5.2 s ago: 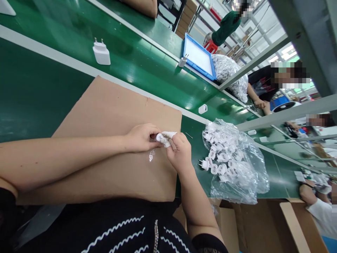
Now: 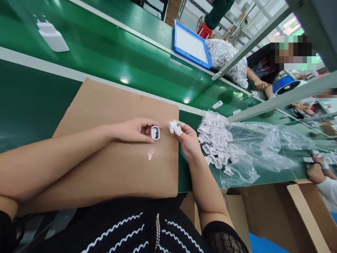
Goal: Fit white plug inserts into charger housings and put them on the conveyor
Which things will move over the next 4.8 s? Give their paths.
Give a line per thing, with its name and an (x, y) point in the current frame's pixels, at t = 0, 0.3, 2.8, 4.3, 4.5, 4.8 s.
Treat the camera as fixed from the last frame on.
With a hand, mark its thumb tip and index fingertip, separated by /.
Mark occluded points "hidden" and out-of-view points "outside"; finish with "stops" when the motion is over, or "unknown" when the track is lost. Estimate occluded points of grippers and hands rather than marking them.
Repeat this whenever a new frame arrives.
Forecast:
white charger housing: (155, 132) (156, 135) hidden hidden hidden (162, 139)
handful of white plug inserts: hidden hidden hidden (194, 137) (196, 136) (203, 135)
right hand: (173, 128)/(173, 122) (170, 131)/(170, 124) (207, 138)/(217, 134) (193, 141)/(198, 133) (198, 141)/(201, 132) (204, 139)/(208, 129)

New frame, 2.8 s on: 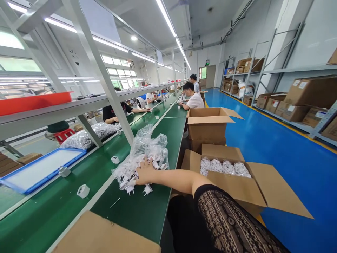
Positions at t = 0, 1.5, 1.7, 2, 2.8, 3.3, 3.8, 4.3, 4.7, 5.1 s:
white charger housing: (83, 191) (83, 191) (83, 191) (83, 191) (83, 191) (83, 191) (83, 191) outside outside outside
handful of white plug inserts: hidden (127, 198) (126, 195) (128, 187) (100, 218) (103, 228) outside (89, 251) (92, 246) outside
right hand: (134, 182)/(137, 169) (130, 200)/(126, 191) (131, 195)/(126, 188) (132, 187)/(126, 180) (86, 205)/(88, 217) (87, 221)/(90, 226) outside outside outside/(79, 251) outside

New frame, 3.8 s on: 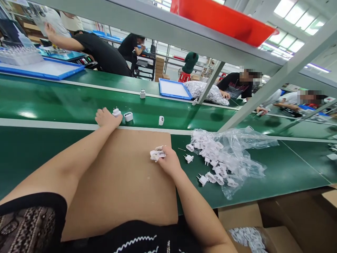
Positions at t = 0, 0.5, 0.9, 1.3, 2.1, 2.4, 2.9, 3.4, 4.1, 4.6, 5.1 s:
white charger housing: (117, 114) (10, 113) stops
white charger housing: (128, 117) (139, 124) (144, 153) (137, 152) (136, 151) (137, 153) (131, 154) (126, 154) (122, 130) (114, 120) (114, 120)
white charger housing: (161, 120) (161, 120) (161, 120) (161, 120) (161, 120) (161, 120) (161, 120) (161, 120) (161, 120) (126, 118) (89, 117)
handful of white plug inserts: (157, 154) (165, 155) (167, 155) (160, 157) (165, 154) (161, 156) (158, 157) (156, 159) (161, 161) (158, 166) (156, 162)
left hand: (122, 115)/(112, 111) (136, 124)/(135, 121) (152, 160)/(153, 154) (151, 159)/(154, 152) (154, 162)/(152, 148) (154, 162)/(153, 156) (153, 161)/(152, 160) (152, 162)/(154, 150) (144, 129)/(142, 130) (113, 116)/(103, 105) (101, 118)/(96, 109)
right hand: (156, 157)/(155, 152) (158, 157)/(161, 149) (161, 154)/(162, 148) (156, 158)/(153, 151) (163, 154)/(158, 148) (163, 160)/(154, 151) (160, 159)/(153, 157) (161, 160)/(153, 159) (153, 162)/(154, 153) (152, 158)/(152, 158) (153, 156)/(150, 154)

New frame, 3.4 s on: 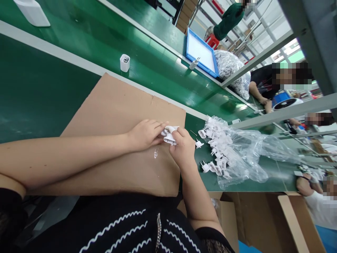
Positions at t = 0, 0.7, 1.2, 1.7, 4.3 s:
white charger housing: (164, 132) (176, 94) (172, 68) stops
white charger housing: (125, 63) (125, 63) (113, 54) (101, 45) hidden
handful of white plug inserts: (170, 136) (180, 142) (176, 148) (175, 143) (183, 137)
left hand: (165, 138)/(169, 125) (162, 96)/(158, 96) (124, 59)/(111, 34) (109, 56)/(101, 35) unknown
right hand: (175, 140)/(167, 135) (171, 142)/(172, 131) (176, 138)/(170, 135) (177, 137)/(168, 130) (175, 135)/(175, 129)

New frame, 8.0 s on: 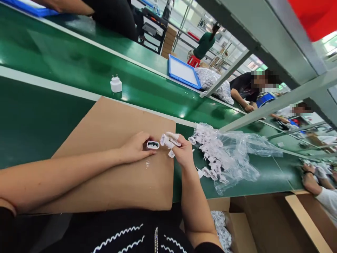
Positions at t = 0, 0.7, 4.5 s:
handful of white plug inserts: (170, 143) (161, 146) (173, 155)
right hand: (166, 143)/(167, 134) (165, 150)/(157, 141) (170, 157)/(173, 145)

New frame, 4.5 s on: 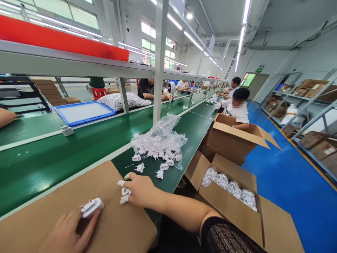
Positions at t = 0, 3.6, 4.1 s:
handful of white plug inserts: (125, 192) (100, 192) (100, 196)
right hand: (123, 197)/(118, 185) (102, 200)/(95, 194) (102, 205)/(98, 199)

